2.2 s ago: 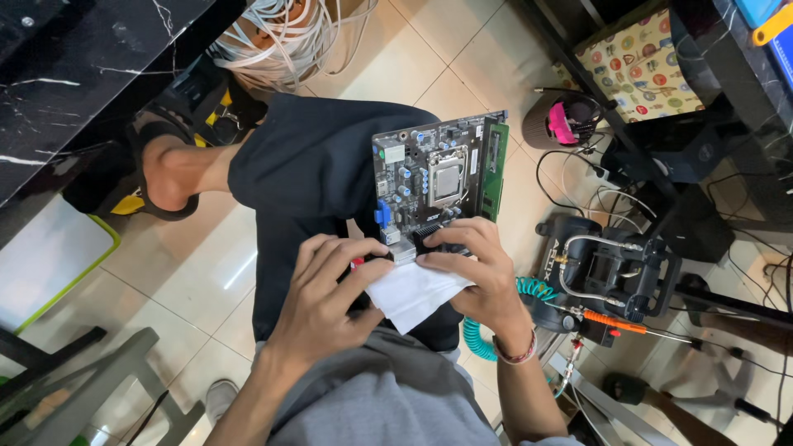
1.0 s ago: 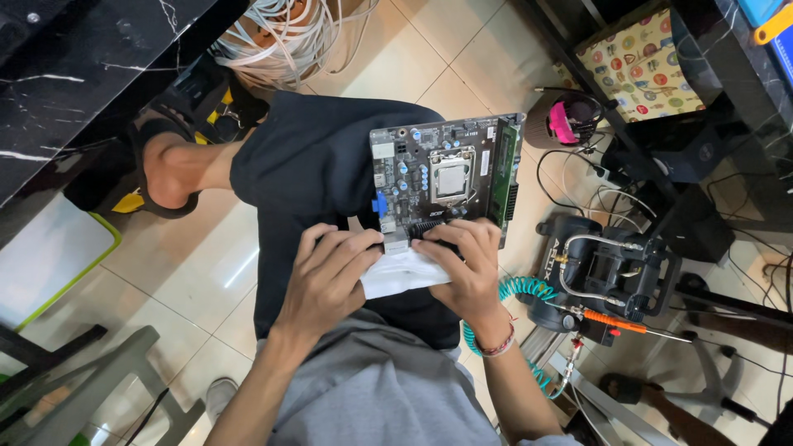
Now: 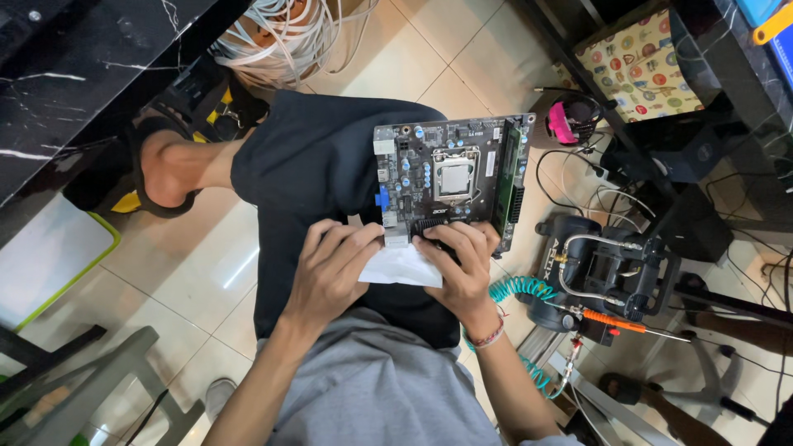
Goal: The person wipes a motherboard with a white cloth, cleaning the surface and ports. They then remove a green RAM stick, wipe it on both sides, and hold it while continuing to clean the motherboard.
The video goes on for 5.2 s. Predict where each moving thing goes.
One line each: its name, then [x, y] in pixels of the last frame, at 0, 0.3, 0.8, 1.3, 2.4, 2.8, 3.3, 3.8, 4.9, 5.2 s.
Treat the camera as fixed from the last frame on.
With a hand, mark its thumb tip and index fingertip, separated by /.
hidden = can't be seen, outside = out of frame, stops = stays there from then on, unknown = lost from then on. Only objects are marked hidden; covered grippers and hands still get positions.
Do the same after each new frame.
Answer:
white cloth: [400, 265] [404, 267] [403, 262] [402, 263] [411, 264] [411, 263] [409, 268] [412, 279] [479, 228] [485, 227]
left hand: [367, 242]/[380, 248] [365, 245]/[383, 246] [365, 240]/[381, 245] [373, 240]/[382, 249] [375, 250]/[388, 249] [379, 252]/[385, 249] [364, 258]/[383, 257] [354, 279]/[379, 273] [420, 284]/[412, 234] [438, 309]/[429, 259]
right hand: [422, 253]/[412, 244] [426, 246]/[418, 245] [427, 236]/[418, 239] [416, 245]/[417, 247] [420, 243]/[428, 254] [420, 240]/[428, 249] [412, 254]/[422, 253] [414, 268]/[419, 264] [475, 247]/[472, 226] [489, 262]/[477, 230]

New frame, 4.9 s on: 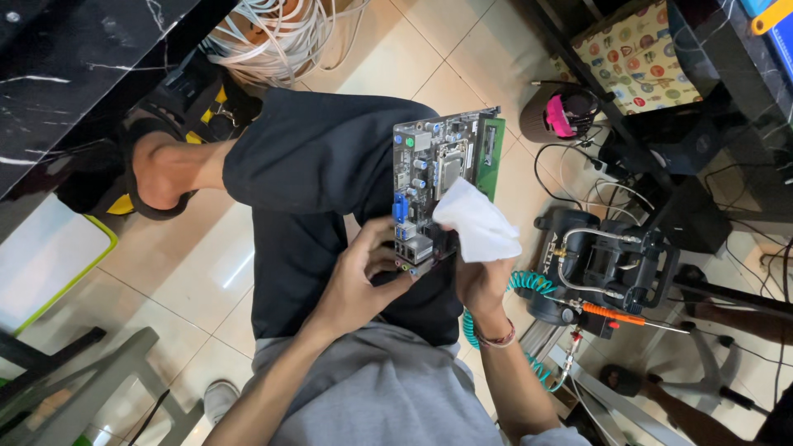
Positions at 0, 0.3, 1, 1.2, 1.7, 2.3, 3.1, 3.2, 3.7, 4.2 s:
black motherboard with green RAM stick: [440, 186] [443, 193] [454, 213] [448, 213] [430, 209] [434, 210] [424, 215] [431, 215] [419, 218] [424, 219]
white cloth: [477, 223] [483, 222] [512, 227] [506, 226] [486, 229] [465, 252] [433, 321] [437, 323] [421, 327] [426, 332]
left hand: [418, 281]/[409, 231] [436, 306]/[427, 256] [440, 331]/[428, 285] [428, 326]/[420, 278] [409, 334]/[407, 285] [390, 326]/[397, 278] [382, 343]/[410, 316] [387, 341]/[401, 311] [373, 345]/[384, 325] [378, 335]/[395, 322]
right hand: [473, 243]/[469, 222] [487, 258]/[475, 225] [501, 255]/[463, 269] [490, 255]/[447, 276] [479, 261]/[437, 285] [474, 279]/[470, 250] [435, 289]/[421, 278] [431, 292]/[418, 281] [426, 298]/[415, 288] [424, 298]/[412, 290]

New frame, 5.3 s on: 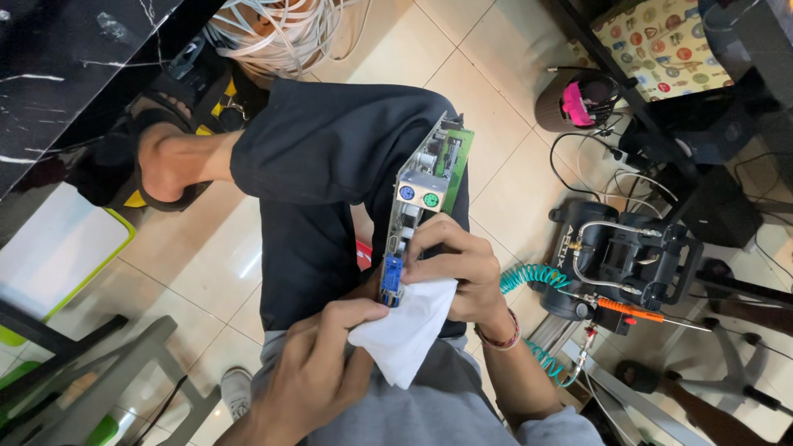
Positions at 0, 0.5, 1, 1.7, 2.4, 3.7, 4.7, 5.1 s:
white cloth: [408, 331] [399, 326] [407, 322] [412, 330] [401, 326] [437, 341] [424, 345] [418, 352]
left hand: [358, 332]/[375, 309] [349, 341]/[366, 312] [351, 345]/[372, 317] [374, 343]/[391, 333] [361, 339]/[368, 317] [379, 350]/[403, 346] [387, 360]/[401, 326] [391, 366]/[393, 328]
right hand: [408, 285]/[400, 275] [408, 283]/[402, 275] [400, 282]/[403, 277] [417, 290]/[412, 288] [410, 275]/[404, 275] [445, 302]/[432, 308] [426, 300]/[415, 301] [419, 303]/[406, 301]

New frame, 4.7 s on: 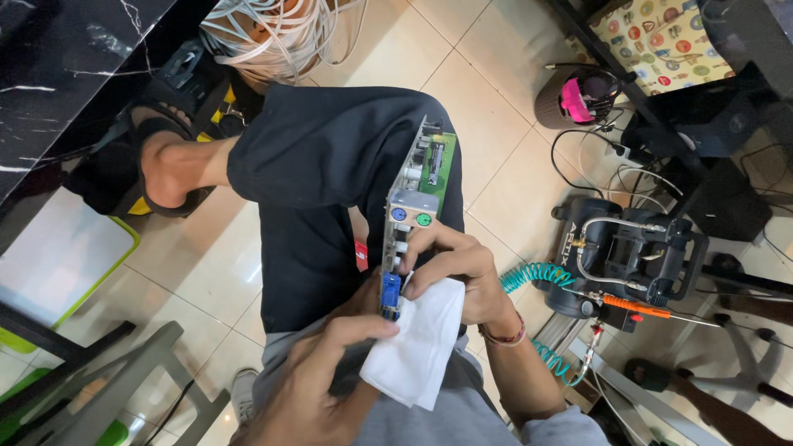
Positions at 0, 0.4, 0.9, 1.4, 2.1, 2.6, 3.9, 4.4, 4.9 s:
black motherboard with green RAM stick: [414, 223] [406, 223] [406, 224] [402, 225] [402, 229] [413, 229] [394, 225] [407, 222] [396, 218]
white cloth: [418, 343] [412, 350] [404, 355] [389, 356] [397, 359] [420, 364] [402, 271] [395, 296] [437, 253]
left hand: [381, 358]/[394, 324] [385, 364]/[386, 326] [383, 353]/[390, 334] [395, 380]/[375, 322] [381, 359]/[377, 338] [401, 357]/[396, 345] [375, 335]/[349, 280] [381, 331]/[364, 281] [363, 324]/[342, 275]
right hand: [419, 298]/[408, 299] [412, 301]/[400, 299] [408, 302]/[399, 292] [404, 301]/[396, 292] [408, 305]/[398, 301] [430, 315]/[425, 311] [395, 295]/[396, 282] [401, 295]/[391, 291] [459, 239]/[447, 244]

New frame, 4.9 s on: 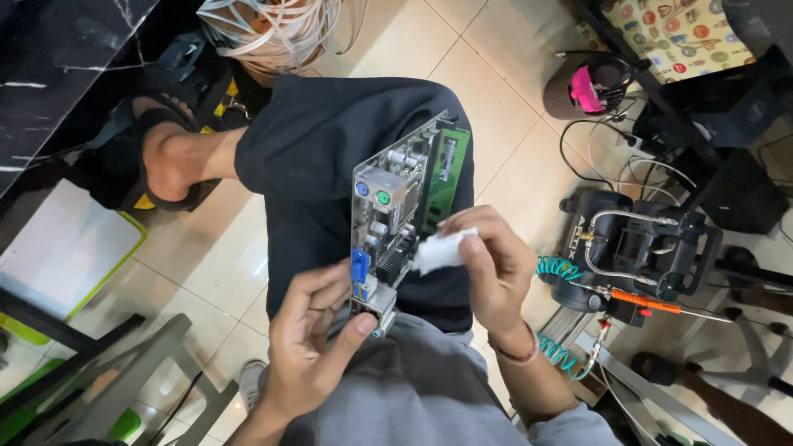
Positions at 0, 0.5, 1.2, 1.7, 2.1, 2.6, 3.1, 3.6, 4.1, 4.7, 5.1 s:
black motherboard with green RAM stick: [399, 214] [413, 219] [408, 218] [410, 220] [401, 218] [405, 214] [412, 214] [429, 218] [425, 219] [417, 221] [415, 221]
white cloth: [441, 251] [402, 277] [459, 257] [401, 292] [427, 254] [400, 275] [402, 283] [431, 284] [437, 317] [421, 334] [430, 329]
left hand: [365, 322]/[344, 273] [387, 332]/[369, 280] [384, 330]/[366, 278] [378, 329]/[361, 280] [370, 328]/[354, 278] [374, 322]/[360, 268] [392, 334]/[371, 271] [419, 345]/[390, 270] [401, 335]/[404, 306] [381, 332]/[387, 324] [380, 333]/[387, 321]
right hand: [463, 237]/[451, 242] [414, 313]/[401, 296] [486, 244]/[463, 247] [407, 298]/[396, 286] [442, 244]/[431, 238] [403, 304]/[388, 280] [425, 306]/[401, 295] [436, 311]/[420, 304] [424, 364]/[402, 318] [430, 282]/[405, 298] [424, 308]/[403, 295]

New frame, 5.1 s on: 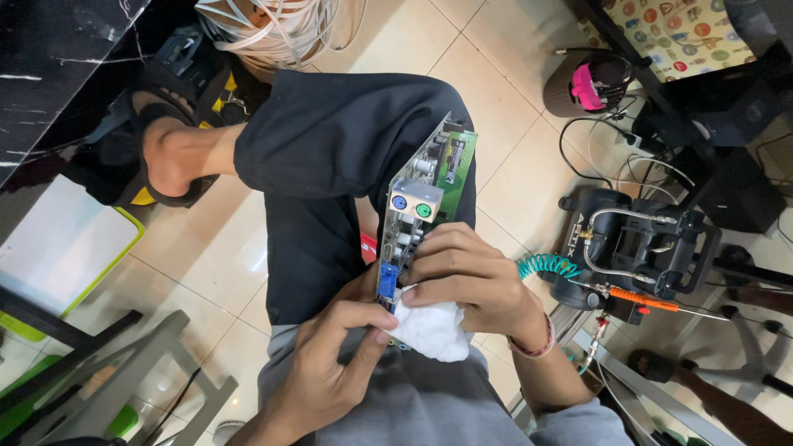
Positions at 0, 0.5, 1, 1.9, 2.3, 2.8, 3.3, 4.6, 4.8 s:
black motherboard with green RAM stick: [416, 219] [411, 220] [411, 220] [407, 220] [413, 224] [411, 226] [412, 225] [391, 227] [395, 225]
white cloth: [431, 328] [423, 324] [416, 326] [418, 322] [431, 325] [440, 328] [435, 326] [475, 321] [483, 301]
left hand: [381, 332]/[388, 320] [375, 336]/[375, 323] [369, 328]/[368, 314] [362, 331]/[362, 323] [377, 339]/[377, 334] [396, 343]/[398, 341] [379, 335]/[382, 331] [380, 349]/[365, 313] [387, 355]/[366, 308]
right hand: [426, 307]/[405, 294] [408, 314]/[400, 288] [403, 300]/[397, 286] [401, 291]/[392, 285] [417, 310]/[403, 296] [429, 318]/[406, 304] [407, 311]/[403, 293] [502, 301]/[436, 296] [447, 278]/[442, 275]

